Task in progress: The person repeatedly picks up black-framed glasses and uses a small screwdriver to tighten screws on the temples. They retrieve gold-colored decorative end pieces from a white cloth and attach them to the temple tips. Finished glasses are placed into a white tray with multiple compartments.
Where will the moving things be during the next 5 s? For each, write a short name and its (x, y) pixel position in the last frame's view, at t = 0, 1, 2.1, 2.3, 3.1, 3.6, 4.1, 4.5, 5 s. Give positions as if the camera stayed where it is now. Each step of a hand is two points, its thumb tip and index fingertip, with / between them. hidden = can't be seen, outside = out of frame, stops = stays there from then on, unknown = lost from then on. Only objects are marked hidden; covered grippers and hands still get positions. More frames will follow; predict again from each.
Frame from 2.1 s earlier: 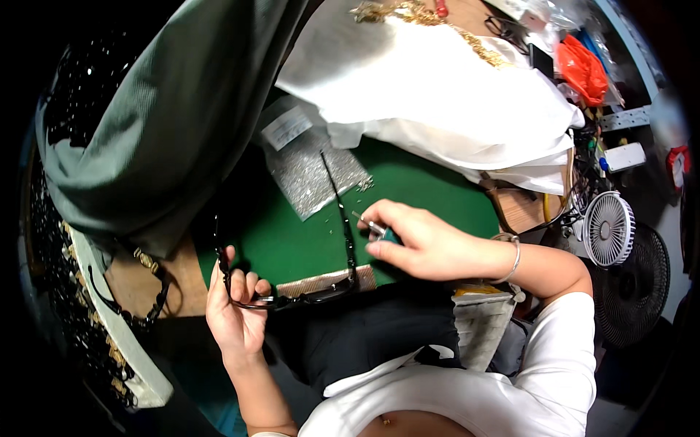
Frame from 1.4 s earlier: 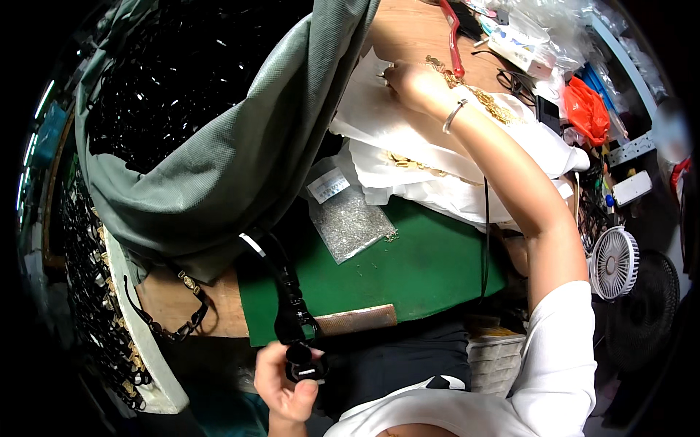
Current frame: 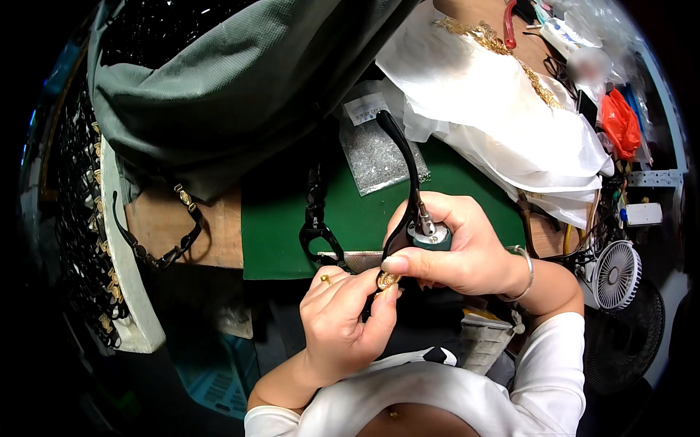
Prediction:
green and red electric screwdriver: (430, 233) (424, 233) (402, 298) (407, 302) (398, 237) (422, 229) (423, 232) (423, 229) (400, 299)
black glasses frame: (348, 260) (337, 286) (393, 348) (397, 351) (394, 342) (393, 324) (381, 326) (385, 330) (388, 335)
gold decorative piece: (387, 280) (271, 311) (340, 291) (346, 292) (326, 307) (320, 292) (318, 287) (324, 290) (336, 285)
left hand: (386, 287)/(387, 271) (241, 289)/(266, 285) (329, 269)/(365, 250) (336, 270)/(368, 252) (312, 269)/(340, 290) (309, 270)/(344, 245) (309, 264)/(344, 244) (316, 266)/(352, 248) (322, 272)/(357, 257)
right hand: (388, 266)/(393, 244) (433, 245)/(425, 223) (391, 292)/(366, 296) (389, 282)/(368, 285) (406, 253)/(401, 223) (418, 247)/(401, 221) (416, 246)/(405, 221) (415, 245)/(403, 218) (384, 284)/(365, 287)

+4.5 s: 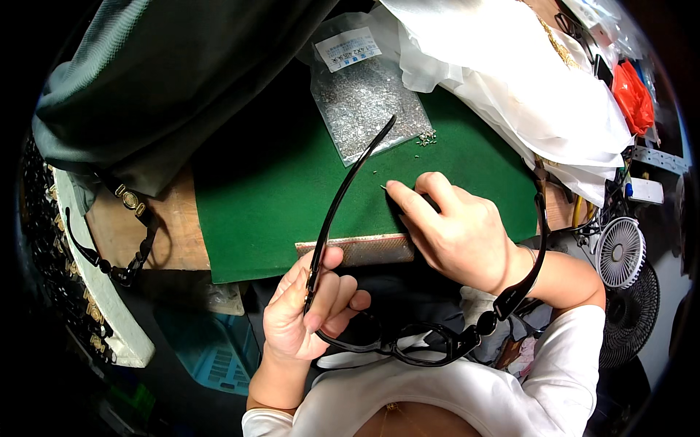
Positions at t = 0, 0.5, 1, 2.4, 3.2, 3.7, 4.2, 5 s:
green and red electric screwdriver: (427, 203) (407, 312) (415, 317) (422, 198) (415, 206) (413, 208) (416, 213) (567, 34)
black glasses frame: (388, 345) (392, 352) (402, 350) (159, 261) (120, 338) hidden hidden hidden
black glasses frame with gold ornaments: (117, 271) (117, 271) (117, 271) (134, 273) (114, 342) hidden hidden hidden
gold decorative piece: (307, 299) (321, 293) (332, 291) hidden hidden hidden hidden hidden
left hand: (293, 268)/(338, 240) (302, 277)/(345, 252) (319, 274)/(359, 241) (177, 265)/(153, 227) (127, 349)/(113, 332) (159, 21)/outside unknown
right hand: (416, 222)/(401, 190) (385, 294)/(359, 296) (384, 299)/(366, 294) (399, 198)/(401, 191) (409, 190)/(407, 188) (394, 215)/(392, 207) (398, 225)/(389, 211) (566, 34)/(567, 31)

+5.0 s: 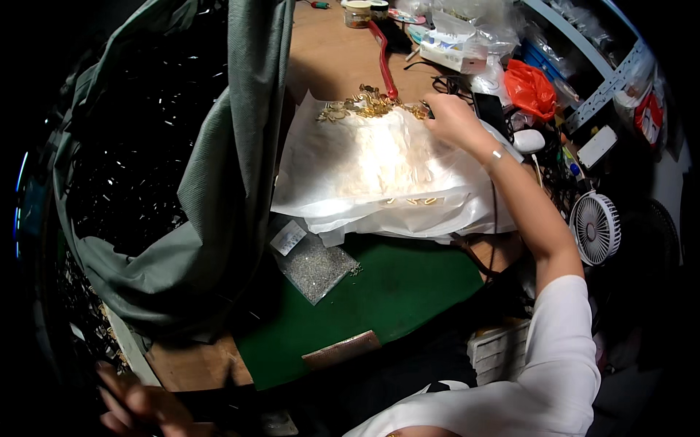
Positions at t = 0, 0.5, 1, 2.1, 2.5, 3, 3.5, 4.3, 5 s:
green and red electric screwdriver: (430, 111) (422, 172) (356, 375) (382, 311) (379, 305) (378, 291) (383, 284) (374, 366) (375, 362)
black glasses frame: (137, 413) (210, 401) (309, 382) (297, 378) (316, 375) (363, 387) (377, 383) (369, 399) (378, 394)
gold decorative piece: hidden (385, 200) hidden (257, 398) (268, 392) (299, 396) (324, 382) (324, 371) (331, 367)
left hand: (102, 393)/(106, 373) (207, 411)/(235, 411) (345, 390)/(333, 367) (263, 408)/(281, 400) (273, 394)/(252, 363) (275, 377)/(299, 387) (311, 360)/(331, 334) (311, 359)/(335, 342) (316, 350)/(342, 334)
right hand: (428, 114)/(429, 107) (404, 199)/(405, 191) (346, 374)/(337, 374) (368, 338)/(350, 303) (378, 325)/(365, 287) (386, 296)/(371, 279) (391, 295)/(368, 279) (353, 358)/(338, 364) (348, 349)/(348, 359)

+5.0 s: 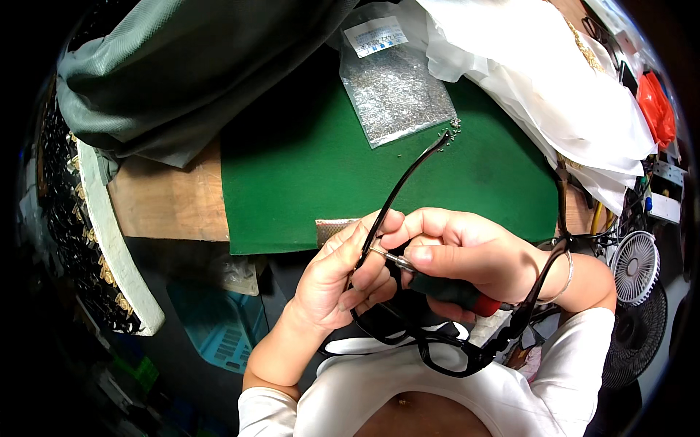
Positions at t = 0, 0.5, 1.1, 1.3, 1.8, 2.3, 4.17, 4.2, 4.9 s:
green and red electric screwdriver: (443, 287) (421, 191) (448, 185) (448, 183) (427, 280) (436, 294) (608, 80) (616, 96) (520, 269)
black glasses frame: (416, 332) (436, 332) (407, 314) (412, 315) (397, 327) (415, 315) (310, 268) (324, 253) (344, 265)
gold decorative piece: (360, 260) (349, 270) (325, 263) (332, 257) (336, 261) (351, 265) hidden hidden hidden
gold decorative piece: hidden hidden hidden hidden hidden hidden (580, 52) (586, 68) (438, 287)
left hand: (349, 226)/(396, 213) (326, 256)/(382, 235) (311, 245)/(356, 219) (317, 236)/(364, 209) (314, 241)/(365, 225) (331, 243)/(382, 225) (351, 321)/(304, 255) (351, 311)/(308, 248) (399, 290)/(384, 264)
right hand: (416, 250)/(396, 259) (425, 211)/(414, 162) (439, 201)/(422, 170) (441, 204)/(423, 168) (422, 266)/(395, 259) (405, 265)/(381, 266) (592, 58)/(581, 50) (595, 67)/(578, 56) (460, 289)/(467, 267)

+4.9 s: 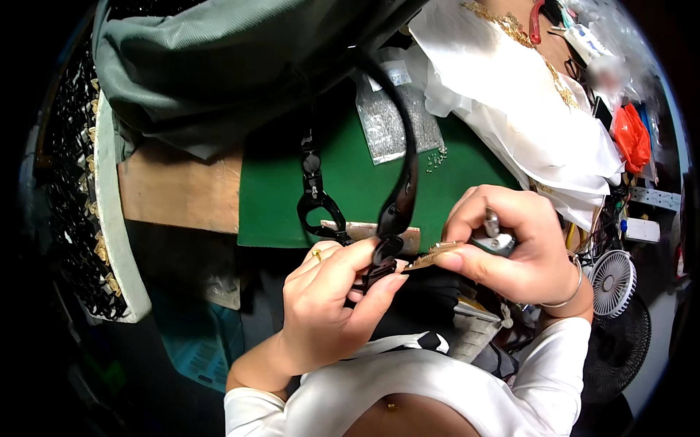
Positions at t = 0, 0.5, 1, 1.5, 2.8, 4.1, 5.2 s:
green and red electric screwdriver: (494, 240) (456, 220) (456, 197) (454, 198) (426, 277) (451, 198) (446, 195)
black glasses frame: (352, 246) (362, 241) (371, 240) (358, 241) (415, 318) (433, 298) (414, 290)
gold decorative piece: (431, 257) (390, 265) (284, 274) (266, 279) (348, 268) (331, 274) (331, 252)
left hand: (395, 272)/(386, 244) (393, 269)/(397, 247) (319, 290)/(322, 260) (255, 262)/(269, 259) (343, 232)/(380, 225) (326, 256)/(373, 231) (336, 232)/(371, 209)
right hand: (448, 256)/(453, 242) (408, 256)/(412, 221) (440, 217)/(453, 163) (456, 215)/(453, 185) (408, 263)/(382, 263) (447, 206)/(444, 184) (450, 212)/(441, 186)

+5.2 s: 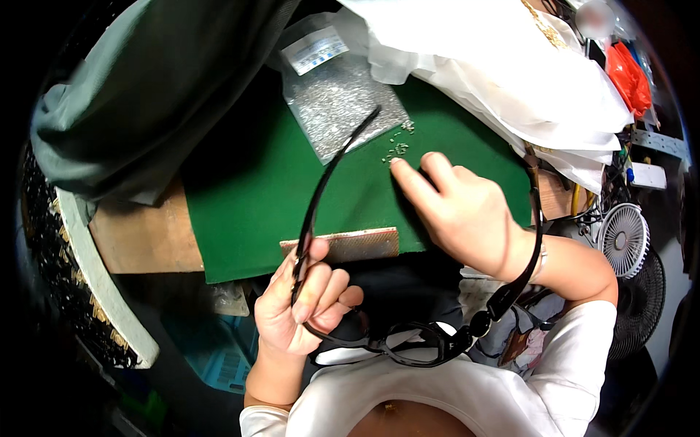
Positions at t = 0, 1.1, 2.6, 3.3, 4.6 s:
green and red electric screwdriver: (421, 180) (407, 308) (428, 188) hidden (412, 270)
black glasses frame: (377, 343) (392, 341) (107, 293) stops
black glasses frame: hidden hidden hidden (142, 422) (293, 287)
gold decorative piece: (296, 279) (319, 282) hidden (135, 217) (135, 217)
left hand: (290, 264)/(321, 233) (308, 259)/(345, 230) unknown
right hand: (429, 200)/(413, 172) (366, 279)/(360, 277) (407, 202)/(395, 172) (519, 14)/(519, 16) (358, 299)/(382, 278)

